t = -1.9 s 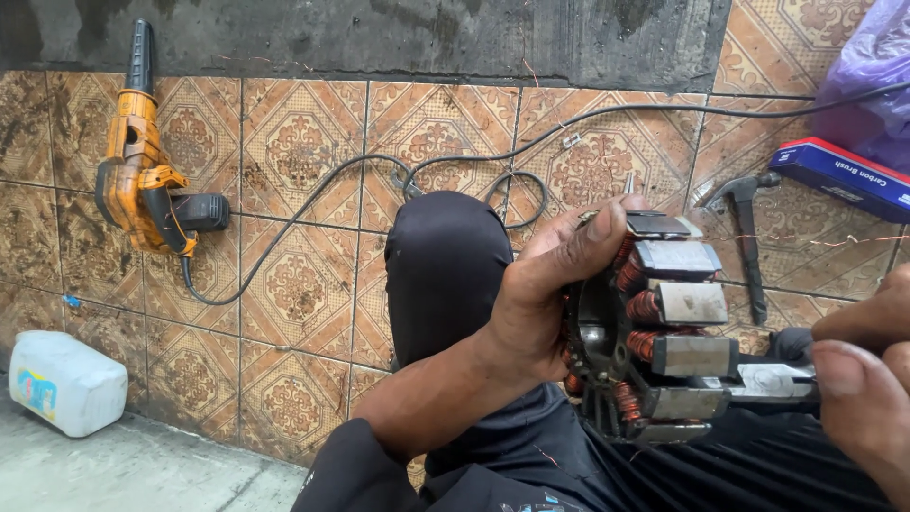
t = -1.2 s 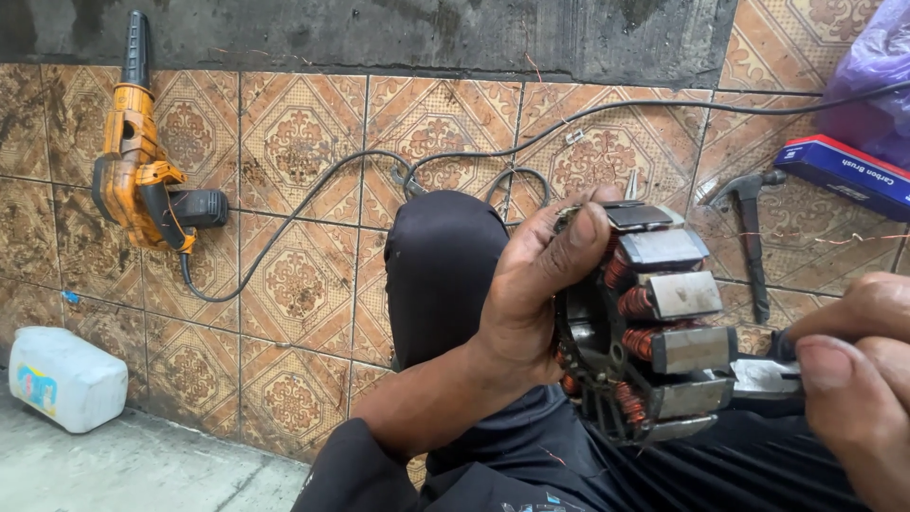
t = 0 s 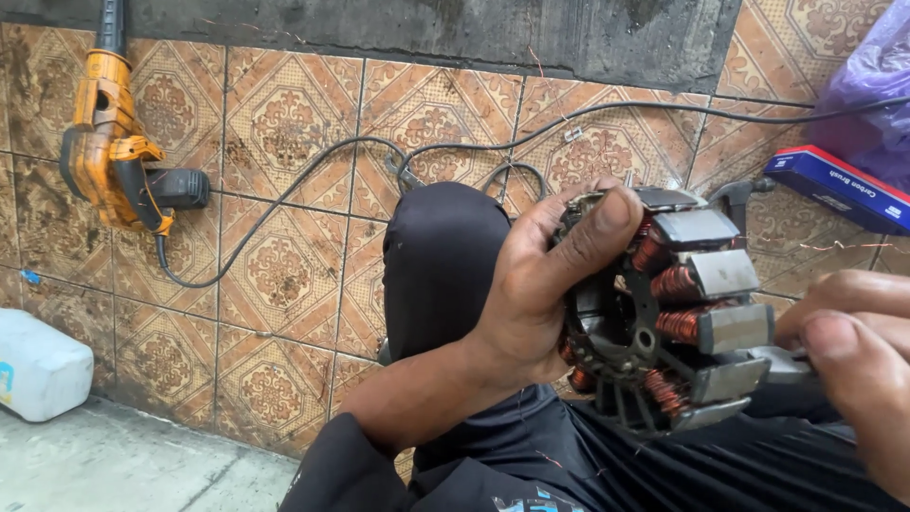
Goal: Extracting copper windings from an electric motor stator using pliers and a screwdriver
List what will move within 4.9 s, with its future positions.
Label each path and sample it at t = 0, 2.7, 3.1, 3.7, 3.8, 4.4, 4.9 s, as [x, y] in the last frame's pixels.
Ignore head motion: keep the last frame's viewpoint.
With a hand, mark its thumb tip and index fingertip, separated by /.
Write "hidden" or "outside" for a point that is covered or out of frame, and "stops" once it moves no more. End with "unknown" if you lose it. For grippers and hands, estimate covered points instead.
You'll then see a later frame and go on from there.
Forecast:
motor stator with copper windings: [661, 310] [700, 214] [701, 221] [723, 213] [718, 216] [687, 236] [623, 207]
dark-handled pliers: [785, 366] hidden hidden [849, 288] [842, 298] [826, 323] [767, 266]
left hand: [617, 206]/[635, 234] [693, 255]/[582, 222] [706, 273]/[587, 226] [709, 200]/[615, 201] [706, 200]/[626, 198] [639, 172]/[615, 184] [562, 148]/[557, 148]

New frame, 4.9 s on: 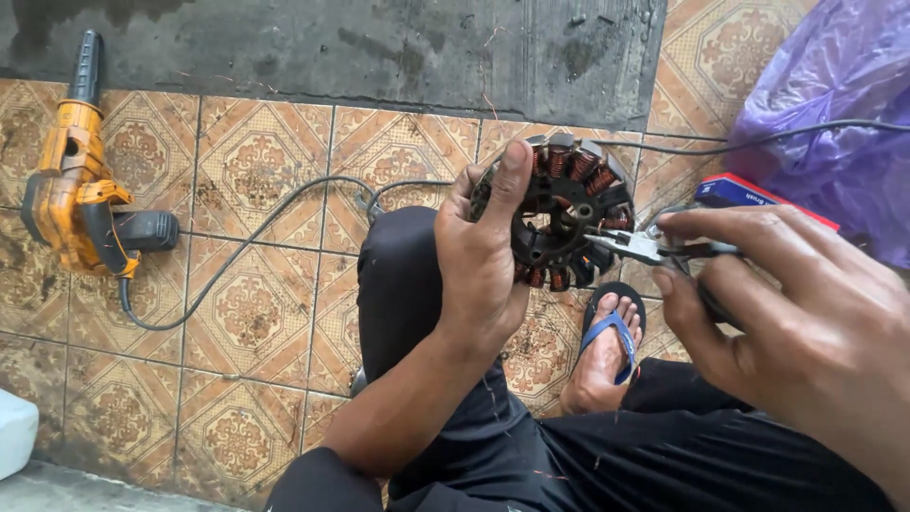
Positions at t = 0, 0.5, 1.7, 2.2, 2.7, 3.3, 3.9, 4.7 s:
motor stator with copper windings: [559, 213] [574, 231] [555, 254] [579, 252] [605, 268] [579, 257] [544, 226] [583, 254]
dark-handled pliers: [665, 253] [657, 257] [696, 264] [672, 253] [743, 274] [698, 294] [723, 250] [688, 294]
left hand: [511, 165]/[506, 171] [516, 155]/[560, 178] [466, 178]/[531, 218] [493, 168]/[566, 202] [555, 164]/[593, 207] [521, 220]/[523, 221] [455, 168]/[497, 181] [549, 196]/[567, 194]
right hand: [682, 267]/[716, 305] [677, 269]/[669, 284] [741, 292]/[695, 310] [693, 286]/[654, 321] [798, 286]/[731, 310] [727, 329]/[721, 402] [714, 294]/[739, 310] [696, 326]/[689, 342]

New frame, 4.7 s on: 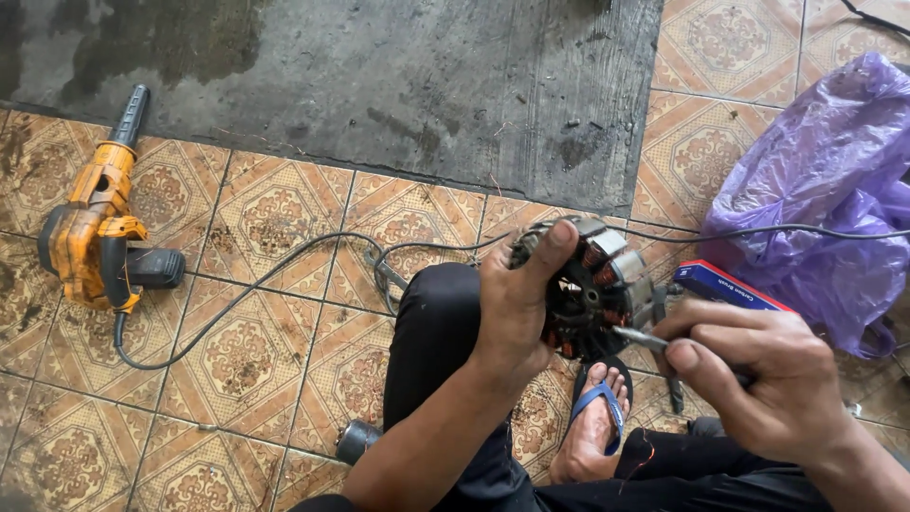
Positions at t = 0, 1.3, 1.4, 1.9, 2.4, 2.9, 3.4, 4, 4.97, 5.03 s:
motor stator with copper windings: [586, 287] [531, 258] [535, 259] [537, 260] [531, 243] [505, 244] [454, 240] [487, 255] stops
dark-handled pliers: [661, 346] hidden hidden [631, 324] stops
orange-handled long-nose pliers: [552, 333] [552, 333] [552, 333] [542, 338] [605, 300] [787, 256] [513, 357] [528, 331] [564, 366] [558, 365]
left hand: [564, 236]/[571, 243] [488, 195]/[494, 228] [497, 197]/[496, 229] [500, 202]/[491, 233] [486, 210]/[498, 207] [462, 217]/[452, 230] [432, 239]/[398, 250] [476, 258]/[430, 263] [439, 232]/[418, 242] [447, 234]/[421, 242]
right hand: [675, 355]/[670, 373] [760, 313]/[779, 330] [701, 345]/[709, 361] [568, 323]/[593, 314] [659, 289]/[648, 278] [873, 228]/[806, 213] [670, 353]/[631, 363] [662, 346]/[628, 369] [672, 367]/[630, 377] [677, 366]/[630, 354]

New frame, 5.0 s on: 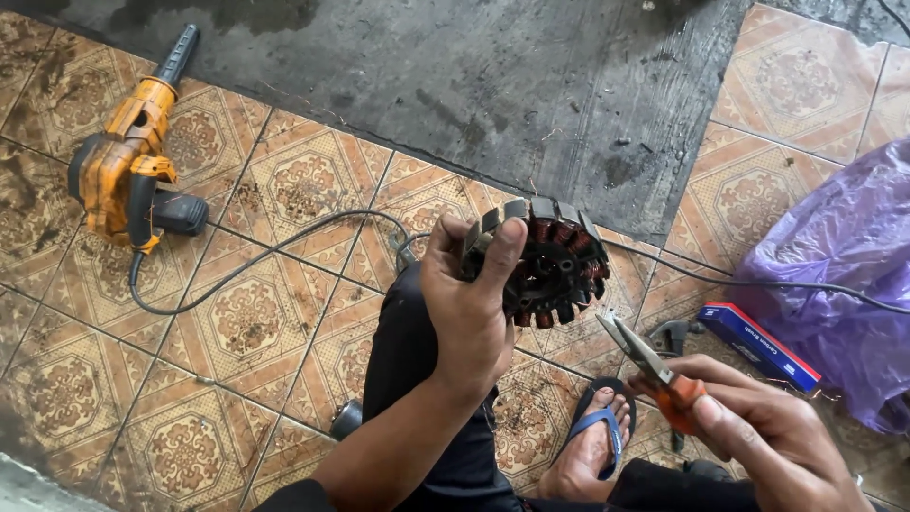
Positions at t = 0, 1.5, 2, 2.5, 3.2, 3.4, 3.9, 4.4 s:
motor stator with copper windings: [543, 263] [582, 269] [541, 259] [551, 265] [571, 260] [571, 268] [579, 271] [576, 273]
orange-handled long-nose pliers: [674, 393] hidden hidden hidden [762, 287] [780, 304] [787, 320] [819, 333]
left hand: [507, 239]/[476, 242] [544, 208]/[555, 220] [506, 208]/[520, 218] [545, 235]/[516, 231] [575, 258]/[528, 238] [570, 259]/[523, 230] [574, 249]/[539, 227] [555, 250]/[524, 216]

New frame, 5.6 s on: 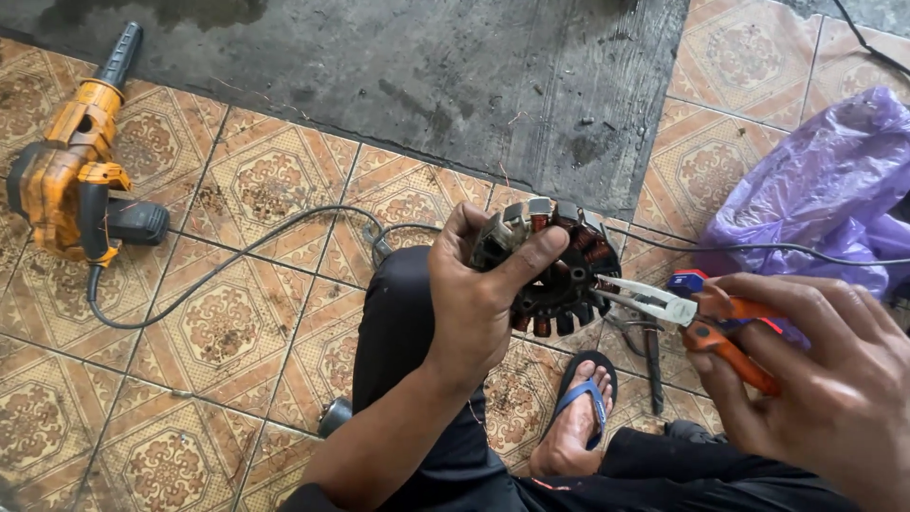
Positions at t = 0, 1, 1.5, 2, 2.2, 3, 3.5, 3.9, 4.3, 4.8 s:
motor stator with copper windings: [552, 267] [545, 268] [558, 278] [555, 272] [553, 271] [550, 269] [544, 284] [543, 257] [520, 251] [514, 252]
orange-handled long-nose pliers: [702, 316] [679, 307] [678, 326] [676, 316] [674, 319] [695, 307] [710, 329] [641, 358] [621, 363] [619, 355]
left hand: [547, 248]/[500, 234] [537, 229]/[508, 226] [563, 250]/[526, 238] [544, 232]/[522, 225] [541, 232]/[519, 222] [501, 208]/[538, 213] [513, 228]/[532, 213] [518, 207]/[510, 209] [475, 202]/[502, 207] [467, 212]/[484, 219]
right hand: [715, 344]/[726, 332] [692, 337]/[682, 334] [705, 354]/[687, 351] [691, 349]/[696, 348] [688, 345]/[719, 364] [741, 331]/[677, 320] [708, 367]/[690, 324] [664, 393]/[635, 393] [661, 378]/[603, 364] [654, 395]/[642, 336]

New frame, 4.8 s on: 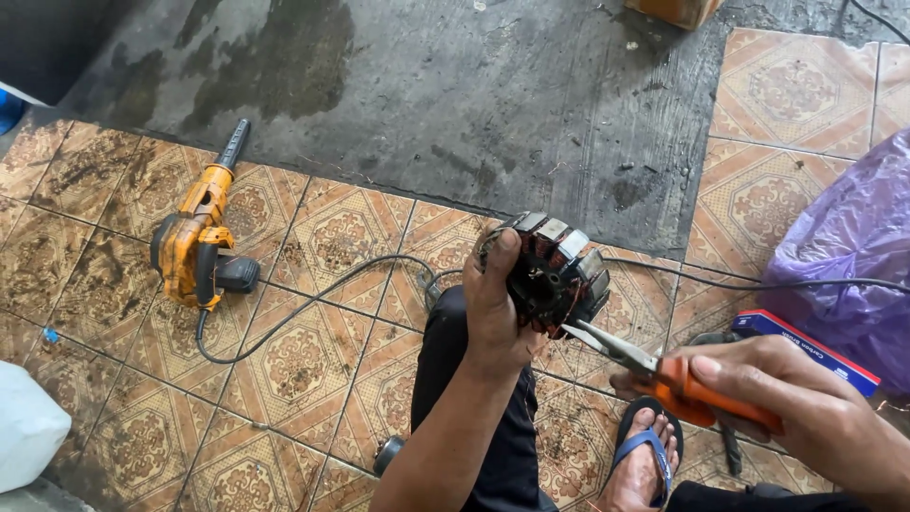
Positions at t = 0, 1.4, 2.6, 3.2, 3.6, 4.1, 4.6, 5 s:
motor stator with copper windings: [552, 274] [557, 278] [549, 281] [531, 260] [539, 263] [550, 264] [561, 286] [592, 309]
orange-handled long-nose pliers: [668, 377] [658, 364] [667, 369] [655, 313] [641, 296] [648, 300] [646, 364] [639, 387]
left hand: [508, 241]/[525, 248] [512, 248]/[507, 234] [501, 227]/[527, 246] [476, 224]/[515, 223] [479, 231]/[522, 223] [488, 233]/[528, 222] [510, 240]/[548, 246] [550, 252]/[586, 272]
right hand: [709, 418]/[689, 357] [704, 356]/[677, 370] [711, 352]/[630, 374] [663, 340]/[644, 329] [644, 326]/[630, 317] [649, 328]/[634, 324] [686, 382]/[636, 366] [669, 403]/[619, 377]

